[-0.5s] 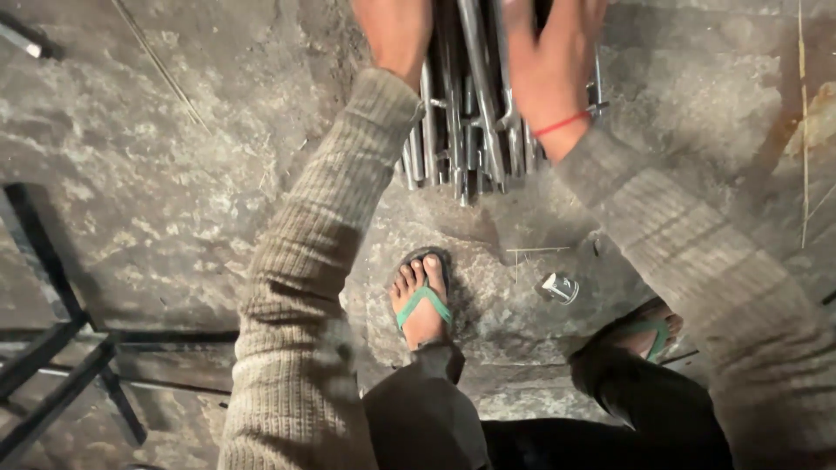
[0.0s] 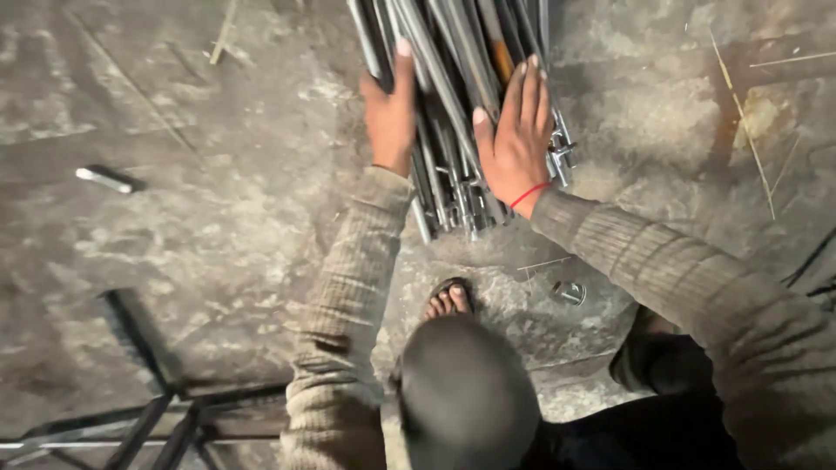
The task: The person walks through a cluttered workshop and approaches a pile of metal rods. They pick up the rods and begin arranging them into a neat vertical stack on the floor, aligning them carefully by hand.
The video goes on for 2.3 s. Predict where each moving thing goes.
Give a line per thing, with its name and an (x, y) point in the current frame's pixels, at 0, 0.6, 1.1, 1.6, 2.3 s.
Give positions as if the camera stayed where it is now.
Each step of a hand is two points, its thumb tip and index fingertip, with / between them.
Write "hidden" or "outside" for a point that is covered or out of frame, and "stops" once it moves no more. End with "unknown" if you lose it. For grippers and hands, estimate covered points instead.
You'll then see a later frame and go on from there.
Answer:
bundle of metal rods: (457, 78) (450, 36) (429, 21) (463, 37) (473, 32)
left hand: (393, 52)/(384, 63) (408, 74)/(364, 60) (408, 75)/(368, 57) (458, 96)/(400, 58) (460, 90)/(426, 68)
right hand: (480, 114)/(523, 66) outside (501, 71)/(488, 35) (535, 81)/(497, 100) (529, 77)/(499, 85)

